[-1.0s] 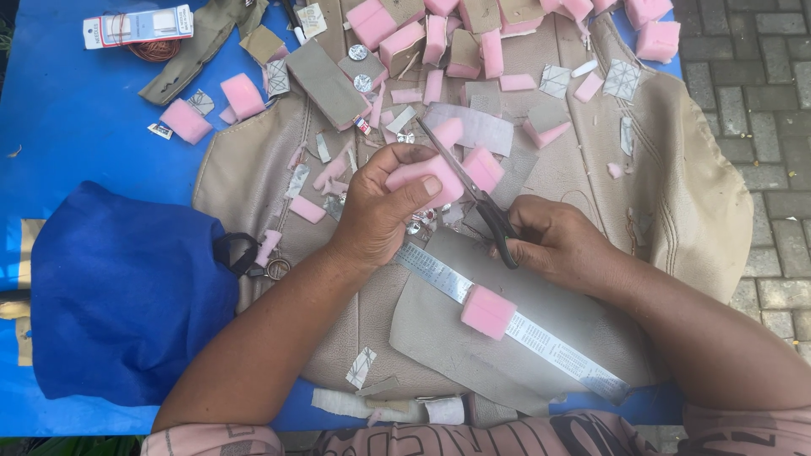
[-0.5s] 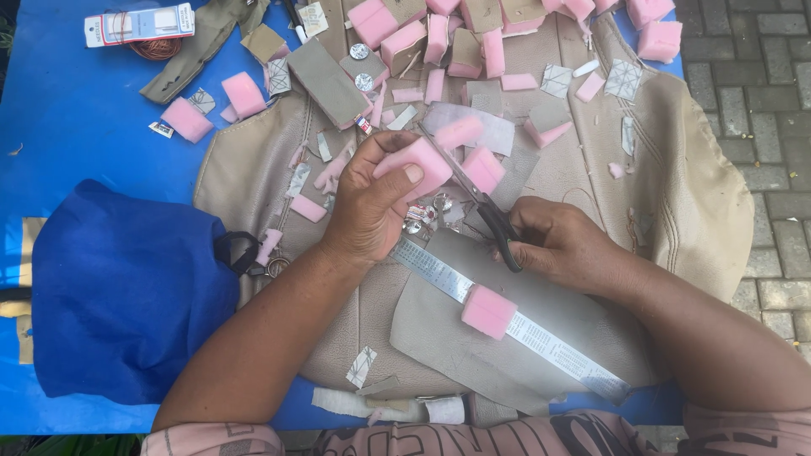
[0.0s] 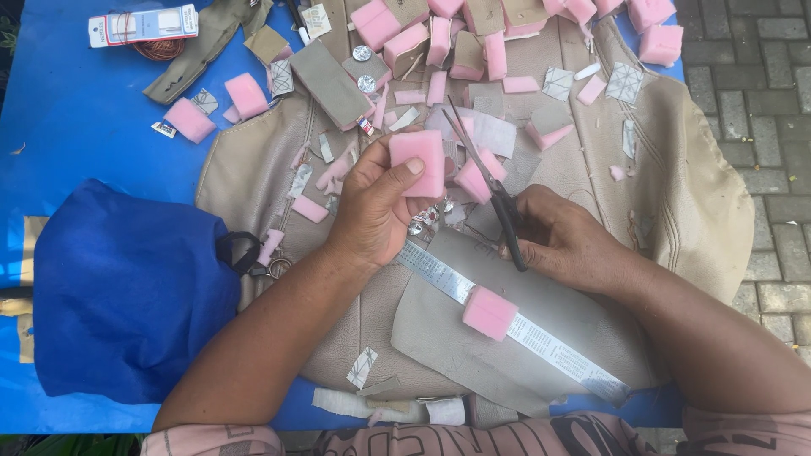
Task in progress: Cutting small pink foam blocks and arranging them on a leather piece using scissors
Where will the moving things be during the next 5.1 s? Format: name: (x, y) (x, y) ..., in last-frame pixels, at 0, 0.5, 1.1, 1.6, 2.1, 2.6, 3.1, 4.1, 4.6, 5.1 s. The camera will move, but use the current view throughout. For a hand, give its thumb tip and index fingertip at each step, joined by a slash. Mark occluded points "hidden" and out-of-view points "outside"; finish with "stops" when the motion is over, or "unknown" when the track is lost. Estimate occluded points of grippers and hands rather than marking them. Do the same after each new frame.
black-handled scissors: (493, 190) (482, 198) (477, 197) (480, 202) (486, 205) (502, 213) (507, 241) (528, 144) (529, 152) (531, 152)
pink foam block: (417, 163) (421, 165) (427, 171) (428, 170) (421, 184) (426, 190) (416, 216) (435, 202) (465, 260) (464, 256)
long needle with thread: hidden hidden hidden hidden hidden hidden hidden (591, 255) (591, 255) (565, 245)
left hand: (422, 162)/(416, 134) (424, 169)/(410, 136) (438, 176)/(421, 147) (438, 173)/(423, 142) (429, 189)/(417, 129) (435, 201)/(428, 120) (422, 183)/(439, 172) (445, 186)/(449, 176) (470, 279)/(478, 268) (477, 273)/(476, 260)
right hand: (502, 240)/(509, 228) (492, 253)/(508, 227) (489, 254)/(507, 236) (486, 260)/(507, 231) (500, 261)/(509, 246) (526, 276)/(506, 266) (546, 299)/(533, 296) (550, 201)/(574, 175) (569, 190)/(561, 182) (583, 248)/(590, 249)

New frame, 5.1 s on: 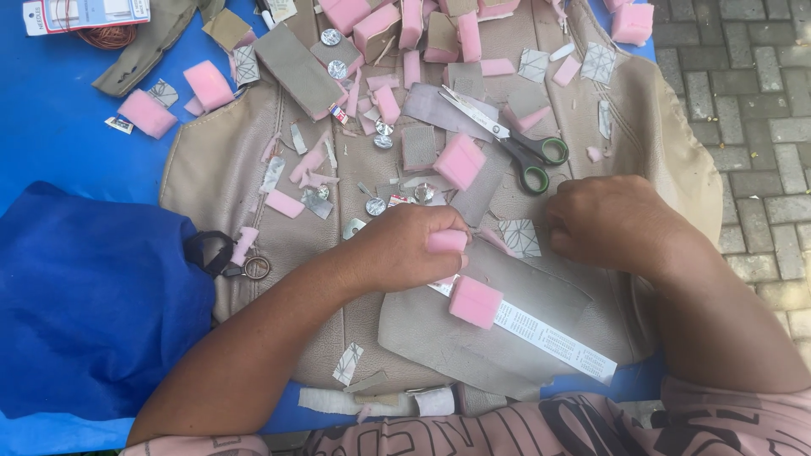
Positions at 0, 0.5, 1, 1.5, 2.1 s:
pink foam block: (446, 246) (443, 236) (443, 235) (448, 237) (444, 223)
long needle with thread: (545, 229) (540, 225) (467, 161) (401, 123) (469, 191)
shiny metal button: (384, 128) (384, 128) (384, 128) (379, 132) (456, 189)
left hand: (460, 262)/(458, 250) (464, 242)/(464, 229) (465, 240)/(459, 231) (457, 228)/(478, 209) (439, 194)/(460, 190)
right hand: (563, 232)/(570, 232) (576, 223)/(562, 230) (455, 184)/(457, 167) (404, 136)/(393, 128) (473, 188)/(467, 183)

